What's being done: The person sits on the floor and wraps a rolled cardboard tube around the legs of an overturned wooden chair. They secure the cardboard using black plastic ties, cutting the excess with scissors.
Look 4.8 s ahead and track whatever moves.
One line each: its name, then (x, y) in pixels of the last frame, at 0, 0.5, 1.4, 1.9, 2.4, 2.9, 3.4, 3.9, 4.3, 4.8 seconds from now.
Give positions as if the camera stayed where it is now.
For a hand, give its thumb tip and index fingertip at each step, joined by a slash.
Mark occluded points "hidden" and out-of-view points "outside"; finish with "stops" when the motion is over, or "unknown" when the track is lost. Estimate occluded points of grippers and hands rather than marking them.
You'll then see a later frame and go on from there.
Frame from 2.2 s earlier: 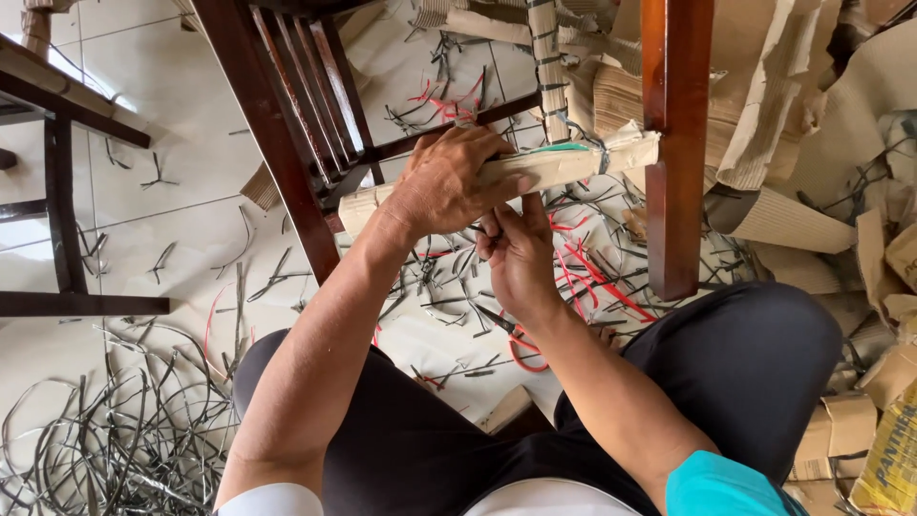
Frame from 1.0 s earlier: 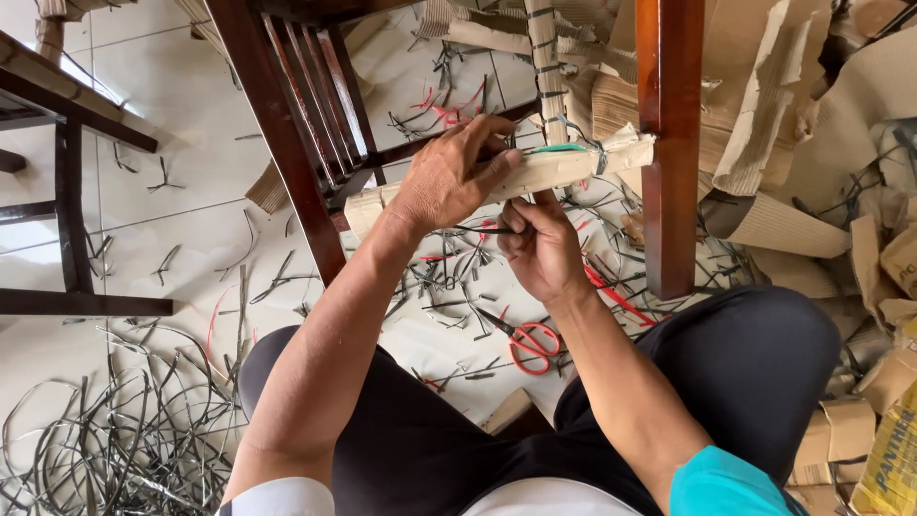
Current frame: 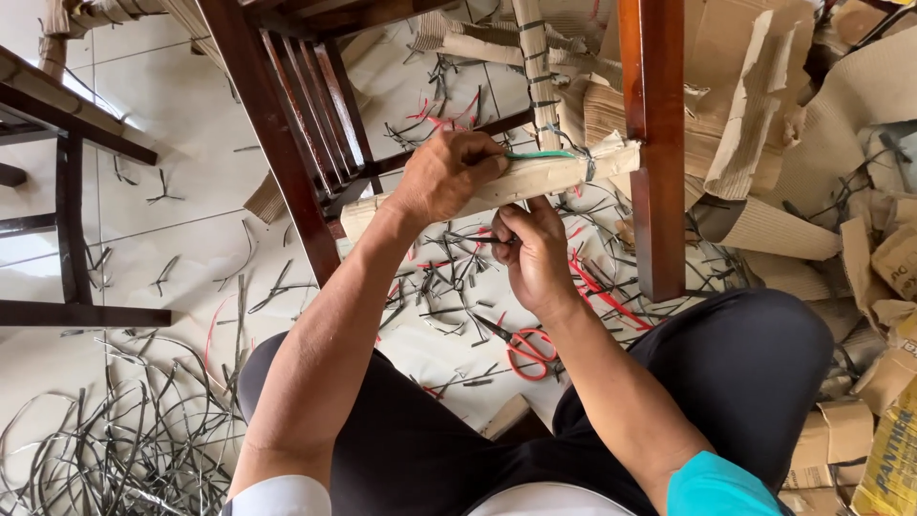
black plastic tie: (489, 239) (488, 236) (493, 221) (416, 266) (417, 271) (419, 266) (416, 268) (406, 270) stops
left hand: (503, 166)/(512, 157) (487, 170)/(480, 160) (394, 221)/(395, 198) (394, 209)/(399, 191) (377, 236)/(359, 152) (387, 238)/(374, 176) (395, 228)/(400, 194) (381, 238)/(394, 164) (410, 179)/(395, 145) (424, 175)/(411, 196)
right hand: (502, 208)/(507, 196) (496, 205)/(507, 187) (483, 238)/(495, 220) (419, 243)/(411, 215) (416, 242)/(410, 235) (412, 244)/(417, 243) (413, 242)/(414, 240) (408, 243)/(413, 233) (407, 243)/(415, 237) (410, 239)/(410, 229)

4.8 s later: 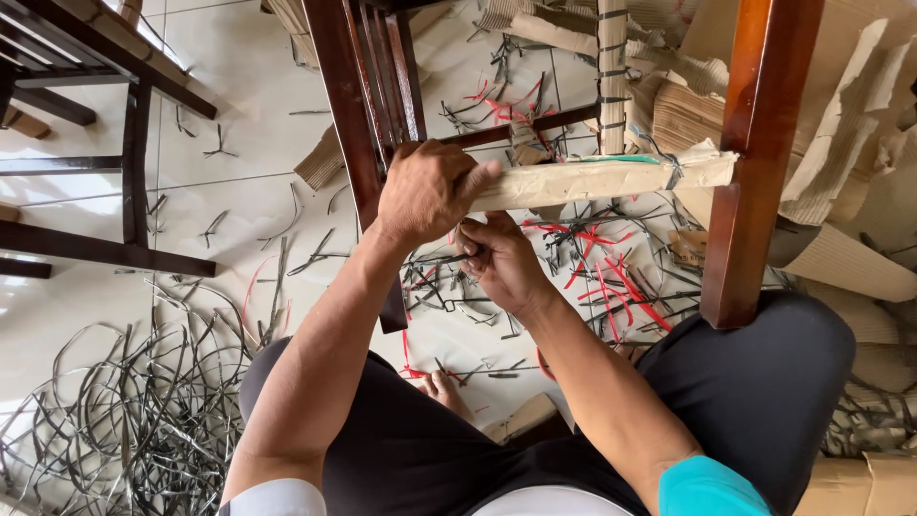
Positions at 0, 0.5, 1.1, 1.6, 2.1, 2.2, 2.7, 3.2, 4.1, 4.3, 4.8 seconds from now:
black plastic tie: (461, 257) (462, 252) (470, 248) (467, 251) (470, 251) (476, 222) (483, 219) (471, 228) (470, 171) (469, 200) (473, 152)
left hand: (497, 165)/(475, 184) (493, 161)/(464, 188) (490, 151)/(465, 187) (486, 159)/(457, 185) (485, 150)/(461, 178) (478, 150)/(455, 178) (481, 152)/(477, 168) (464, 175)/(462, 183) (476, 174)/(465, 216) (476, 171)/(472, 215) (477, 158)/(473, 201)
right hand: (465, 227)/(467, 217) (460, 239)/(459, 216) (473, 216)/(477, 212) (475, 214)/(482, 220) (476, 233)/(472, 234) (483, 217)/(479, 220) (480, 205)/(483, 218) (464, 240)/(457, 247) (469, 144)/(476, 149) (521, 132)/(512, 115) (471, 183)/(478, 177)

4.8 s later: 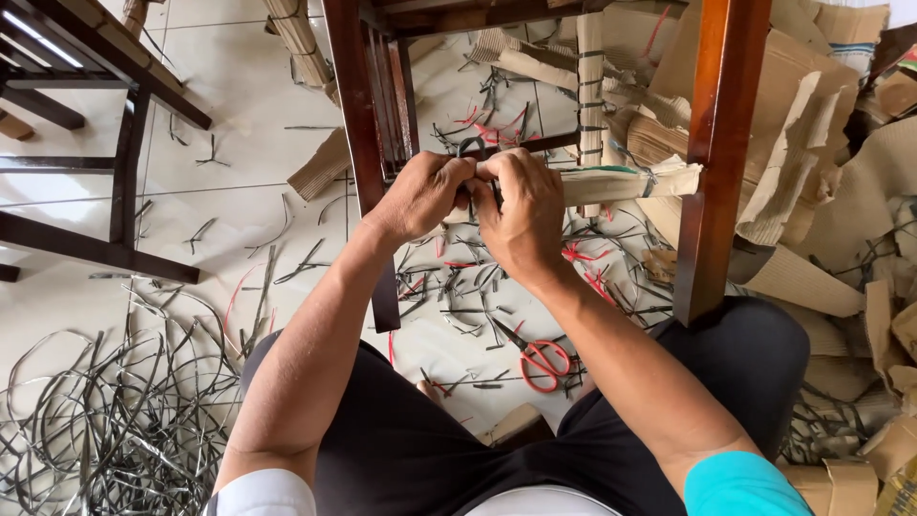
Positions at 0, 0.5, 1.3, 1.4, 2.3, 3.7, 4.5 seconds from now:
black plastic tie: (474, 155) (477, 152) (478, 194) (476, 195) (453, 199) (465, 181) (468, 194)
left hand: (477, 162)/(471, 202) (478, 168)/(482, 197) (474, 183)/(483, 176) (470, 183)/(473, 176) (466, 181)/(464, 181) (457, 167)/(459, 173) (472, 142)/(479, 143)
right hand: (473, 181)/(480, 175) (480, 189)/(487, 197) (488, 199)/(483, 166) (490, 199)/(486, 172) (485, 185)/(486, 195) (480, 189)/(467, 206) (477, 216)/(470, 234)

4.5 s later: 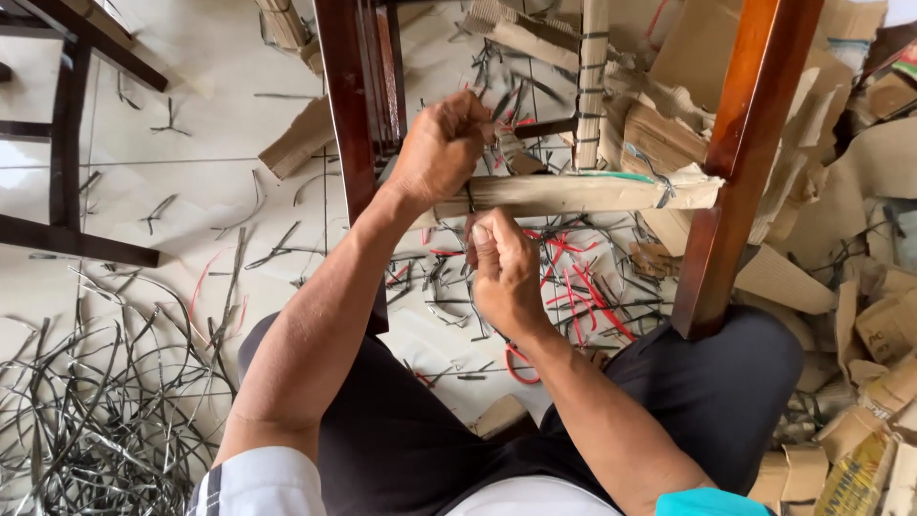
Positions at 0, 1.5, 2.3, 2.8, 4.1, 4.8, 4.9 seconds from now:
black plastic tie: (470, 198) (484, 181) (473, 187) (467, 175) (465, 186) stops
left hand: (474, 137)/(484, 140) (492, 196)/(482, 198) (469, 170)/(462, 171) (468, 170)/(456, 138) (444, 189)/(456, 183) (479, 193)/(466, 202) (471, 191)/(459, 197)
right hand: (481, 225)/(471, 242) (499, 184)/(499, 185) (475, 215)/(484, 166) (468, 190)/(469, 173) (483, 187)/(485, 182) (483, 183)/(481, 175) (483, 183)/(482, 174)

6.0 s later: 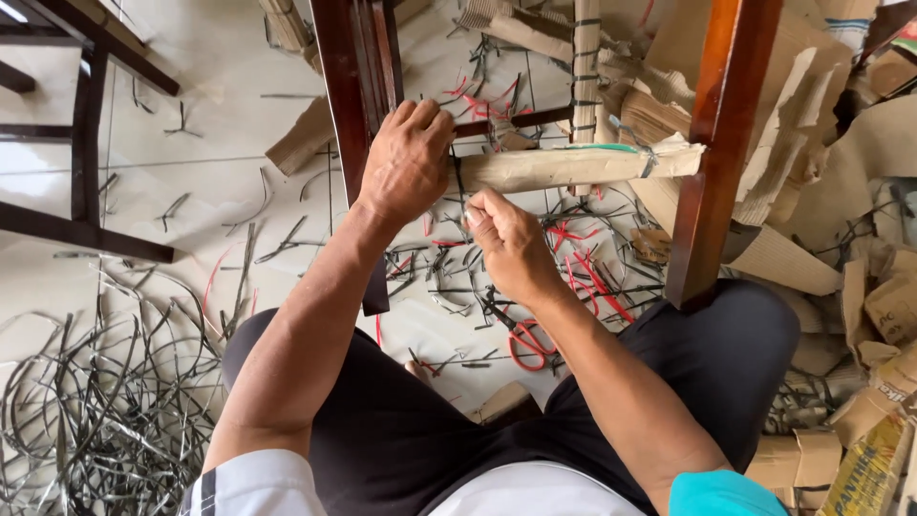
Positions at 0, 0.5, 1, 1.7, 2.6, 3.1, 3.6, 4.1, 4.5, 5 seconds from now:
red-handled scissors: (520, 334) (520, 334) (520, 334) (511, 320) (488, 249) (467, 221) (503, 313) (513, 315) (523, 319) (523, 319)
black plastic tie: (458, 176) (470, 190) (480, 218) (475, 207) (374, 138) (345, 132) (380, 109) (393, 123) (454, 179) (562, 128)
left hand: (448, 136)/(446, 138) (451, 178)/(460, 169) (471, 164)/(483, 170) (469, 172)/(472, 179) (415, 140)/(415, 149) (396, 145)/(396, 150) (417, 117)/(415, 142) (433, 135)/(431, 146) (481, 193)/(482, 194) (485, 213)/(467, 136)
right hand: (472, 210)/(466, 222) (488, 208)/(475, 219) (478, 250)/(476, 253) (517, 331)/(521, 319) (508, 257)/(457, 244) (471, 221)/(452, 222) (486, 323)/(492, 317) (514, 320)/(518, 309) (509, 240)/(479, 217) (564, 203)/(543, 222)

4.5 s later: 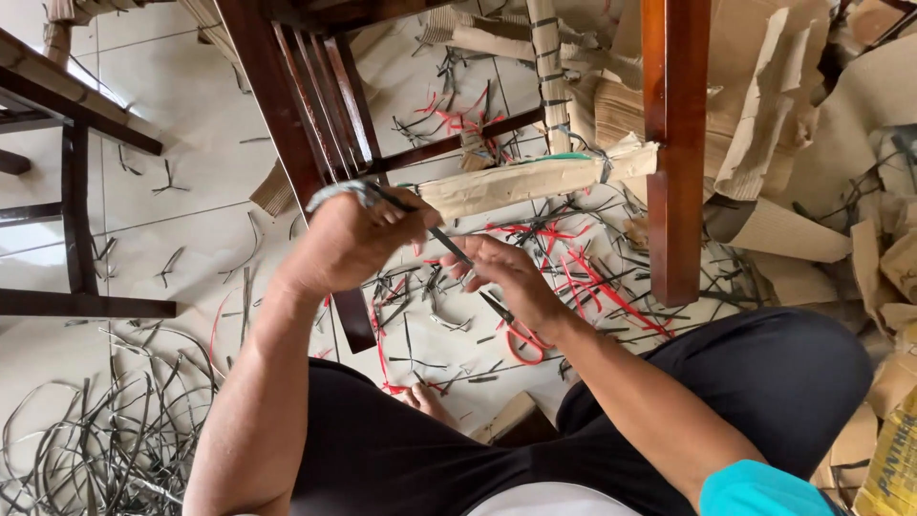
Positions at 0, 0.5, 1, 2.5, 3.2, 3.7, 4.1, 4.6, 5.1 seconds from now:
black plastic tie: (408, 211) (508, 145) (492, 152) (468, 200) (459, 262) (488, 232) (499, 224) (481, 259) (448, 290)
left hand: (431, 224)/(434, 225) (444, 240)/(412, 169) (375, 201)/(376, 197) (394, 237)/(390, 166) (458, 286)/(457, 297) (434, 289)/(437, 306) (448, 303)/(448, 320) (469, 324)/(476, 331) (450, 319)/(464, 318)
right hand: (475, 263)/(446, 241) (521, 220)/(505, 241) (524, 188)/(510, 204) (526, 230)/(516, 245) (468, 250)/(455, 250) (545, 182)/(526, 213) (564, 156)/(552, 171) (502, 195)/(492, 226) (435, 245)/(426, 258)

